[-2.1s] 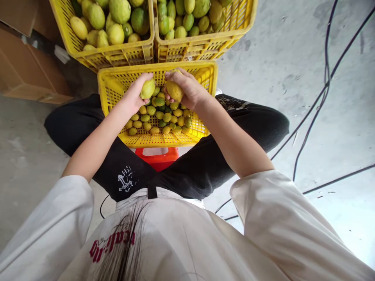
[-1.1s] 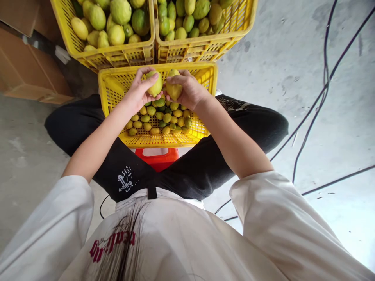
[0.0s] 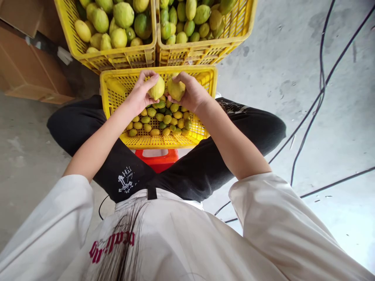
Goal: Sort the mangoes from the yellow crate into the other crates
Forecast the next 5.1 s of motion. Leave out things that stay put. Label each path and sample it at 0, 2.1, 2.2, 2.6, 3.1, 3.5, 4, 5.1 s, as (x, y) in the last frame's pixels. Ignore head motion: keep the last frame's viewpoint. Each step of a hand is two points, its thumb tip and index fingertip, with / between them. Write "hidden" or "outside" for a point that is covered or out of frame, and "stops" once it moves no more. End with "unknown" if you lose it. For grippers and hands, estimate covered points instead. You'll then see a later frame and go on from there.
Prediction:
yellow-green mango: (156, 87) (151, 91) (151, 91) (151, 93) (149, 94) (151, 93) (150, 83) (149, 101)
dull yellow mango: (176, 88) (174, 92) (174, 92) (175, 89) (175, 96) (173, 96) (176, 89) (171, 105)
left hand: (159, 75)/(157, 70) (150, 77)/(155, 79) (150, 77)/(155, 79) (152, 78)/(154, 81) (150, 79)/(154, 84) (149, 73)/(156, 78) (149, 71)/(152, 70) (154, 90)/(143, 89)
right hand: (169, 77)/(174, 77) (167, 84)/(172, 81) (168, 81)/(171, 81) (175, 76)/(172, 77) (164, 87)/(169, 84) (166, 86)/(170, 84) (173, 79)/(171, 75) (169, 99)/(170, 98)

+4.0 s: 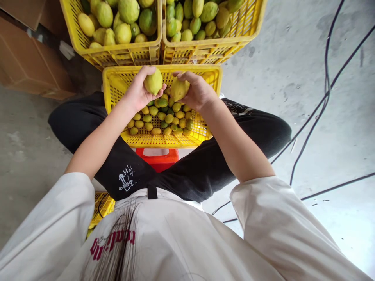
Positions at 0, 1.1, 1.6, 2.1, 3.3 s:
yellow-green mango: (154, 81) (152, 99) (148, 99) (149, 104) (142, 92)
dull yellow mango: (180, 88) (173, 104) (162, 76) hidden hidden
left hand: (154, 68)/(157, 67) (158, 89)/(146, 87) (154, 88)/(145, 88) (157, 94)/(148, 94) (142, 94)/(143, 89)
right hand: (178, 78)/(175, 73) (172, 98)/(173, 96) (158, 69)/(157, 66) (179, 62)/(180, 50) (177, 86)/(178, 83)

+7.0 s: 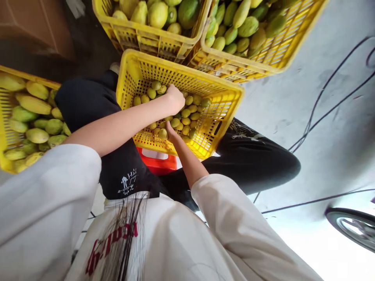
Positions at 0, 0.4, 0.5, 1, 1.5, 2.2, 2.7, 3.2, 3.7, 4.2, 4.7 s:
yellow-green mango: hidden (172, 129) (172, 137) (151, 144) (150, 141) (154, 145) (150, 145) (153, 141) (155, 146) stops
left hand: (185, 112)/(183, 107) (183, 126)/(174, 122) (178, 145)/(175, 132) (150, 134)/(153, 137) (144, 136)/(147, 131) (152, 137)/(155, 136) (154, 139)/(150, 133) (149, 136)/(151, 133) (157, 138)/(153, 135) (157, 135)/(154, 133) (164, 141)/(157, 134)
right hand: (164, 117)/(164, 120) (178, 108)/(170, 120) (182, 111)/(171, 122) (174, 146)/(175, 141) (187, 138)/(184, 137) (179, 141)/(179, 137) (177, 146)/(182, 142) (187, 138)/(182, 138) (172, 143)/(178, 136) (173, 143)/(178, 138) (170, 143)/(173, 140)

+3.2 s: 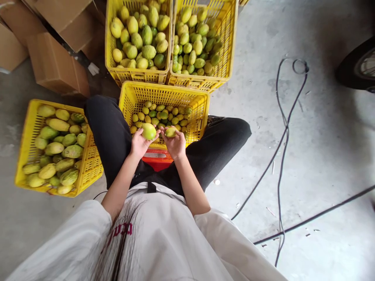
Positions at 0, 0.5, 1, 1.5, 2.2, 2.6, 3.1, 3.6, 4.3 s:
small green-yellow mango: (171, 132) (164, 133) (170, 136) (169, 138) (168, 136) (167, 137) (168, 136) (164, 137) (169, 135)
left hand: (145, 126)/(147, 127) (151, 125)/(149, 130) (151, 126)/(149, 128) (157, 130)/(152, 129) (155, 130)/(148, 127) (156, 133)/(148, 128) (154, 129)/(151, 128) (157, 135)/(151, 130) (155, 129)/(149, 128)
right hand: (174, 126)/(172, 128) (163, 131)/(169, 129) (165, 132)/(168, 130) (162, 132)/(165, 132) (165, 129)/(168, 128) (160, 134)/(164, 132) (162, 131)/(167, 131) (157, 134)/(162, 132) (163, 131)/(167, 130)

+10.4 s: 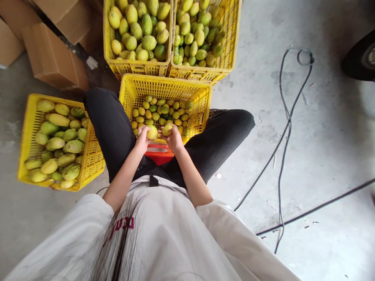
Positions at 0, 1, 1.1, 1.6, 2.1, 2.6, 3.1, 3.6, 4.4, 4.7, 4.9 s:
left hand: (150, 126)/(147, 126) (145, 121)/(146, 122) (145, 121)/(146, 122) (149, 121)/(147, 121) (144, 120)/(145, 120) (148, 119)/(145, 122) (150, 122)/(150, 122) (150, 120)/(152, 121) (155, 126)/(152, 118) (149, 125)/(153, 116) (152, 122)/(153, 117)
right hand: (166, 127)/(169, 125) (163, 126)/(165, 122) (163, 126)/(165, 122) (160, 127)/(165, 124) (168, 121)/(167, 121) (168, 122)/(167, 122) (163, 124)/(169, 122) (170, 122)/(170, 122) (164, 122)/(171, 120) (167, 121)/(170, 121) (171, 121)/(172, 121)

